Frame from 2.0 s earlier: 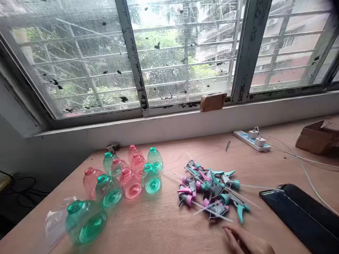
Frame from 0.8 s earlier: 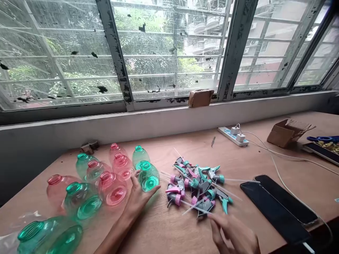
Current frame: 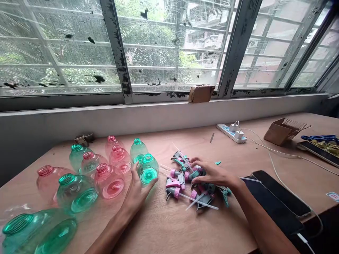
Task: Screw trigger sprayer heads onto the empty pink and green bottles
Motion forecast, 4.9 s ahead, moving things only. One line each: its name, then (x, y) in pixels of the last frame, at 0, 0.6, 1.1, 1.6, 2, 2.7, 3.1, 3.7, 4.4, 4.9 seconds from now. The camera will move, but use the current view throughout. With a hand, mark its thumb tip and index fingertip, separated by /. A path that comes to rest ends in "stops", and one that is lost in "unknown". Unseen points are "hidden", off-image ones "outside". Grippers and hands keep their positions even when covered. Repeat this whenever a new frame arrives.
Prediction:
green plastic bottle: (148, 170) (150, 166) (148, 170) (146, 170) (157, 176) (153, 180) (152, 181) (152, 181) (151, 179) (153, 182)
teal and grey trigger sprayer head: (197, 173) (196, 155) (200, 152) (202, 151) (191, 158) (178, 164) stops
left hand: (156, 176)/(140, 161) (151, 173)/(142, 162) (143, 169)/(140, 164) (139, 168)/(140, 165) (151, 174)/(149, 167) (135, 170)/(146, 173) (135, 170)/(148, 170) (133, 171)/(145, 167) (132, 169)/(143, 167) (137, 166)/(150, 173)
right hand: (192, 181)/(190, 172) (194, 159)/(191, 152) (197, 159)/(194, 153) (197, 158)/(195, 153) (188, 166)/(186, 158) (182, 168)/(178, 156) (185, 165)/(179, 156) (186, 168)/(179, 159) (181, 171)/(178, 158) (186, 168)/(181, 155)

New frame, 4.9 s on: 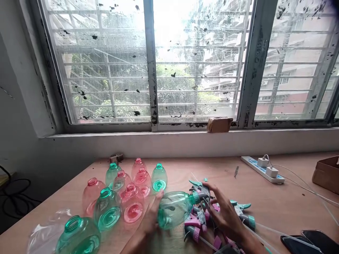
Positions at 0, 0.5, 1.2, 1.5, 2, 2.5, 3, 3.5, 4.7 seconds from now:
green plastic bottle: (174, 209) (173, 206) (177, 212) (177, 212) (180, 205) (183, 204) (181, 206) (181, 209) (185, 211)
teal and grey trigger sprayer head: (202, 194) (203, 196) (207, 210) (209, 211) (213, 206) (215, 203) (213, 203) (213, 205) (209, 193)
left hand: (162, 188)/(172, 198) (160, 189)/(168, 192) (166, 195)/(169, 198) (165, 194)/(172, 198) (170, 201)/(176, 192) (171, 203)/(171, 188) (177, 207)/(176, 191) (161, 191)/(171, 194) (187, 218)/(180, 200)
right hand: (208, 199)/(203, 184) (203, 201)/(201, 189) (197, 216)/(196, 205) (196, 218)/(194, 207) (201, 210)/(199, 203) (202, 207)/(199, 199) (201, 206)/(199, 200) (201, 206)/(200, 203) (206, 195)/(206, 182)

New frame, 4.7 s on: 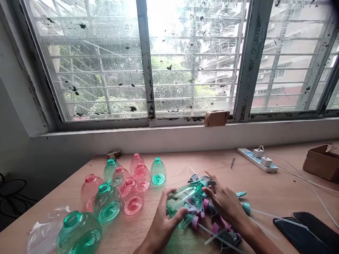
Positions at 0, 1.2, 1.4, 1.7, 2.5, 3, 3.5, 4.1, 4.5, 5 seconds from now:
green plastic bottle: (183, 202) (186, 200) (184, 194) (192, 189) (184, 190) (192, 189) (191, 190) (189, 189) (192, 188) (193, 189)
teal and grey trigger sprayer head: (206, 184) (202, 169) (202, 167) (214, 168) (211, 172) (216, 169) (216, 169) (216, 170) (218, 170) (219, 171)
left hand: (185, 208)/(179, 192) (168, 193)/(186, 193) (179, 197)/(178, 183) (196, 210)/(181, 177) (166, 182)/(187, 188) (191, 203)/(181, 179) (180, 191)/(185, 182) (175, 186)/(179, 179) (185, 198)/(177, 178) (191, 204)/(178, 179)
right hand: (204, 186)/(203, 173) (199, 172)/(196, 178) (195, 171)/(194, 175) (204, 171)/(208, 179) (202, 177)/(200, 180) (205, 171)/(207, 178) (204, 172)/(207, 178) (205, 172)/(206, 177) stops

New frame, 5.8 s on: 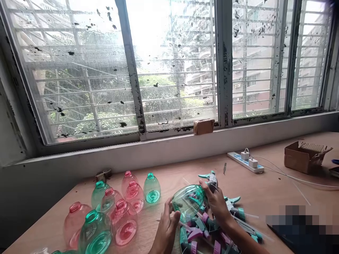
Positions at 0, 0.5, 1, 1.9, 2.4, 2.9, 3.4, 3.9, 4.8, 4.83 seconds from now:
left hand: (178, 210)/(176, 196) (182, 215)/(172, 194) (186, 222)/(175, 197) (178, 210)/(175, 196) (172, 208)/(170, 192) (189, 224)/(175, 197) (182, 213)/(175, 197) (183, 217)/(173, 193) (188, 221)/(177, 197) (190, 224)/(178, 197)
right hand: (199, 182)/(206, 191) (200, 181)/(204, 192) (199, 181)/(202, 188) (198, 183)/(202, 190) (198, 183)/(202, 189) (197, 183)/(202, 192) (197, 182)/(203, 190) (198, 180)/(199, 189) (199, 181)/(197, 184) (199, 181)/(197, 184)

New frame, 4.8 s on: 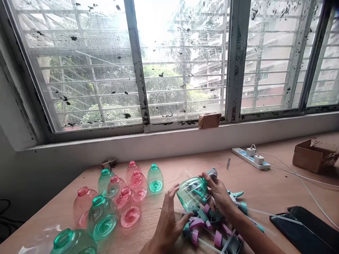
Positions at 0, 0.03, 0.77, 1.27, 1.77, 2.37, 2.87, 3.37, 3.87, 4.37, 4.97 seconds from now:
green plastic bottle: (192, 194) (192, 194) (191, 192) (194, 194) (195, 196) (187, 192) (199, 162) (192, 156) stops
teal and grey trigger sprayer head: (212, 175) (212, 175) (212, 174) (212, 172) (212, 172) (200, 165) (197, 144) (191, 142) stops
green plastic bottle: (155, 179) (155, 179) (155, 179) (155, 179) (155, 179) (155, 179) (155, 179) (155, 179) (155, 179) (162, 178) (168, 179)
teal and grey trigger sprayer head: hidden hidden hidden hidden hidden hidden hidden hidden (203, 200) (205, 197) (201, 177)
left hand: (190, 210)/(180, 187) (191, 213)/(180, 188) (184, 206)/(174, 184) (191, 217)/(177, 186) (195, 219)/(181, 188) (189, 207)/(173, 184) (179, 210)/(176, 189) (181, 220)/(184, 196) (175, 205)/(176, 189) (166, 182)/(157, 170) (171, 186)/(163, 171)
right hand: (203, 174)/(200, 177) (203, 174)/(200, 177) (204, 174)/(200, 175) (205, 173)/(201, 176) (206, 172)/(201, 178) (189, 195)/(190, 180) (195, 162)/(201, 152) (186, 160)/(198, 151) (191, 187)/(190, 183) (217, 201)/(198, 195) (202, 180)/(197, 175)

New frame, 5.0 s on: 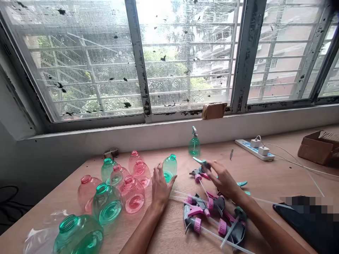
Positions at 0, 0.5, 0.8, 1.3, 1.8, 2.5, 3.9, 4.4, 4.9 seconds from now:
green plastic bottle: (169, 169) (176, 171) (179, 172) (180, 173) (182, 175) (182, 178) (190, 178) (194, 181) (194, 179)
teal and grey trigger sprayer head: (204, 167) (226, 160) (219, 163) (219, 162) (203, 166) (206, 168) (213, 163) (215, 163) (216, 164)
left hand: (173, 175)/(165, 161) (173, 179)/(173, 163) (175, 181)/(174, 164) (176, 183)/(175, 164) (181, 186)/(177, 165) (187, 191)/(170, 162) (190, 191)/(177, 166) (196, 198)/(180, 171) (196, 198)/(183, 170)
right hand: (205, 170)/(200, 165) (230, 155)/(225, 160) (223, 157)/(218, 161) (223, 157)/(219, 159) (201, 170)/(201, 168) (197, 175)/(196, 171) (207, 168)/(208, 177) (209, 165)/(208, 171) (210, 164)/(208, 170)

